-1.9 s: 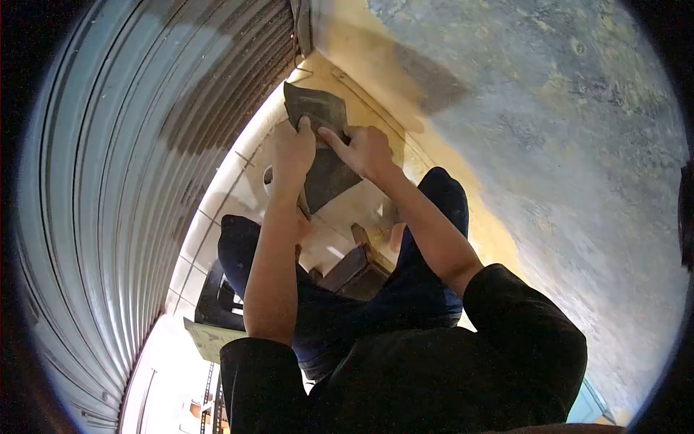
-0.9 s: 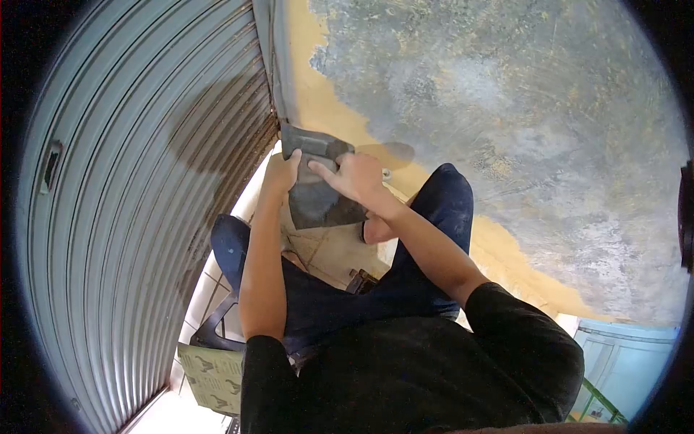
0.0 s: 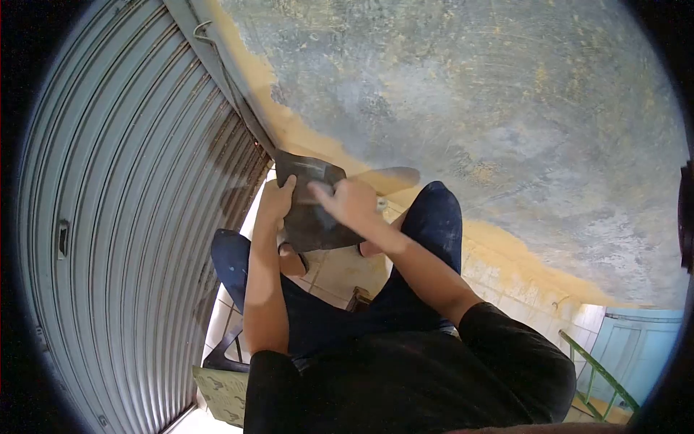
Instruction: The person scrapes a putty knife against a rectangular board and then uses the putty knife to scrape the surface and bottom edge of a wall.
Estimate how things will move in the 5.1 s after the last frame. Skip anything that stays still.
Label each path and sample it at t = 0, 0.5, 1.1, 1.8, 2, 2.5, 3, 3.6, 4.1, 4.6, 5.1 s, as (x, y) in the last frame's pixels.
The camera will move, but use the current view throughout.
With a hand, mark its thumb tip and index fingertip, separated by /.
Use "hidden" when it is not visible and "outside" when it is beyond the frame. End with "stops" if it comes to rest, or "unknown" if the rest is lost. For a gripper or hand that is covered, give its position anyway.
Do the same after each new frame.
dark gray sandpaper sheet: (314, 206) (298, 213) (283, 211) (212, 338) (230, 376) (238, 380) (227, 379) stops
metal putty knife: (331, 192) (295, 206) (275, 217) (286, 169) (277, 185) (294, 218) (329, 199) (329, 175) (342, 163) stops
left hand: (292, 176)/(292, 180) (265, 191)/(265, 195) (242, 201)/(247, 207) (178, 369)/(188, 362) (206, 402)/(212, 396) (205, 406)/(199, 416) (330, 192)/(319, 193) (338, 175)/(337, 174) (349, 163)/(352, 159) stops
right hand: (313, 188)/(342, 200) (281, 205)/(312, 211) (257, 222)/(290, 216) (276, 166)/(305, 177) (268, 184)/(297, 180) (294, 228)/(299, 214) (334, 202)/(332, 196) (336, 184)/(332, 185) (348, 174)/(344, 172) (347, 176)/(347, 174) (346, 171)/(342, 169)

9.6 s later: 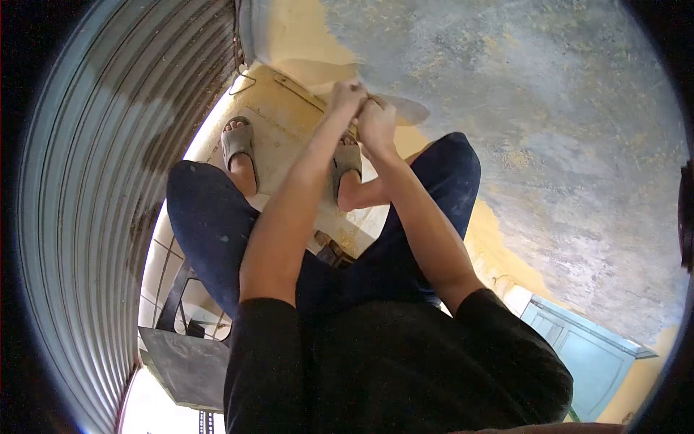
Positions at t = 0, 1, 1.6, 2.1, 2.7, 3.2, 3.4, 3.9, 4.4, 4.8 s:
metal putty knife: (362, 90) (355, 84) (355, 83) (357, 80) (354, 79) (361, 80) (354, 78) (354, 76) (353, 73) (347, 70)
left hand: (363, 88)/(364, 84) (360, 81)/(356, 87) (364, 82)/(360, 86) (360, 78)/(358, 71) (359, 81)/(356, 74) (365, 77)/(366, 74) (358, 76)/(356, 79) (362, 77)/(361, 74) (357, 69)/(357, 68) (352, 68)/(354, 64)
right hand: (367, 103)/(353, 102) (364, 99)/(351, 93) (361, 98)/(351, 96) (363, 97)/(349, 97) (364, 94)/(351, 94) (370, 99)/(355, 93) (362, 95)/(347, 91) (363, 92)/(350, 90) (365, 90)/(354, 82) (360, 85)/(353, 77)

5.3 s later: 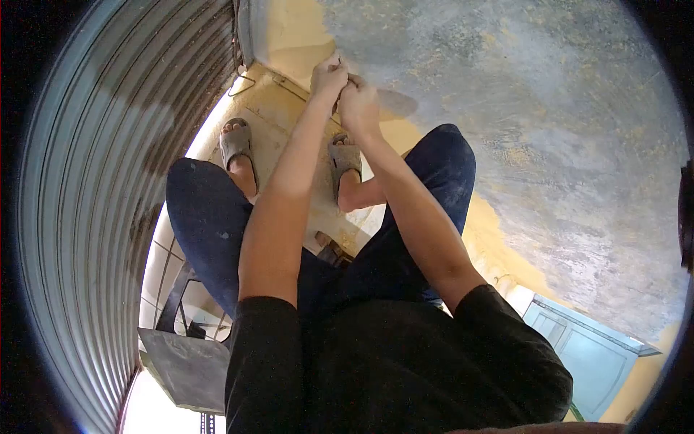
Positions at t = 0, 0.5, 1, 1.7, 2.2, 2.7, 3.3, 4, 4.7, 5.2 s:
metal putty knife: (342, 67) (354, 73) (349, 77) (352, 94) (373, 98) (356, 88) (344, 84) (352, 91) (353, 90) (358, 91)
left hand: (350, 68)/(347, 61) (354, 70)/(355, 68) (346, 71)/(344, 72) (333, 97)/(322, 93) (327, 133)/(311, 124) (274, 89)/(261, 84) (271, 95)/(252, 85) (273, 96)/(257, 93) (278, 93)/(262, 88) (263, 90)/(261, 84)
right hand: (352, 83)/(347, 80) (354, 86)/(346, 91) (348, 82)/(344, 83) (365, 98)/(371, 90) (375, 111)/(378, 104) (359, 102)/(362, 103) (346, 96)/(351, 97) (355, 104)/(359, 104) (355, 102)/(359, 103) (362, 100)/(362, 83)

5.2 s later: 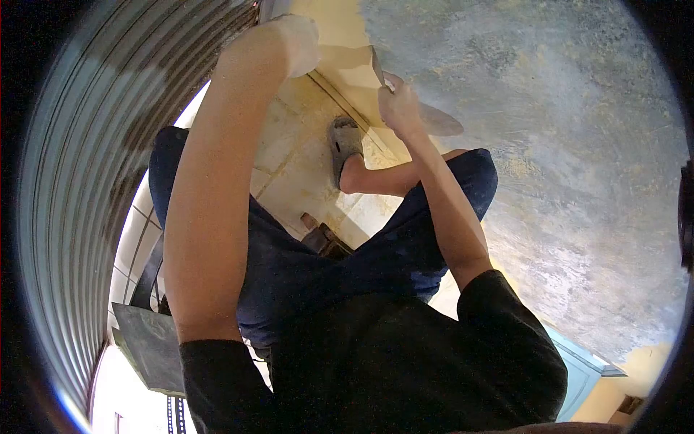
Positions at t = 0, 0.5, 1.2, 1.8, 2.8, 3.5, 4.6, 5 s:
metal putty knife: (382, 78) (372, 72) (369, 73) (369, 74) (372, 68) (364, 59) (378, 67) (405, 66)
left hand: (294, 56)/(290, 50) (291, 56)/(290, 54) (303, 54)/(288, 39) (297, 72)/(288, 50) (300, 70)/(287, 53) (300, 61)/(282, 46) (316, 73)/(298, 65) (352, 20)/(322, 20)
right hand: (386, 88)/(387, 71) (374, 81)/(370, 69) (369, 86)/(368, 76) (370, 85)/(368, 87) (370, 79)/(367, 73) (368, 68)/(360, 63) (383, 78)/(388, 74) (412, 78)/(410, 74)

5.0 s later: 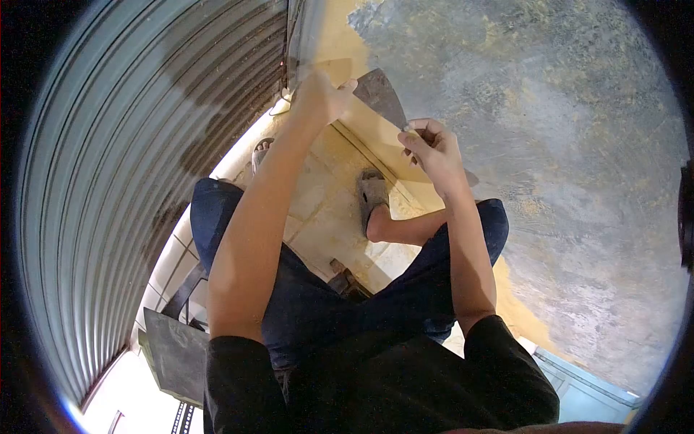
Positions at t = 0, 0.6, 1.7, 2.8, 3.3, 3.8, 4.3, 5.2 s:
metal putty knife: (402, 124) (395, 129) (383, 65) (379, 60) (377, 56) (378, 57) (380, 57) (380, 85)
left hand: (353, 86)/(331, 87) (354, 92)/(337, 88) (387, 69)/(377, 61) (387, 62)/(378, 53) (385, 59)/(379, 58) (383, 57)/(382, 55) (384, 57)/(383, 64) (385, 87)/(384, 93)
right hand: (407, 135)/(407, 131) (397, 145)/(399, 133) (393, 85)/(378, 85) (386, 73)/(373, 72) (386, 73)/(371, 74) (385, 73)/(370, 72) (389, 72)/(372, 74) (390, 99)/(381, 99)

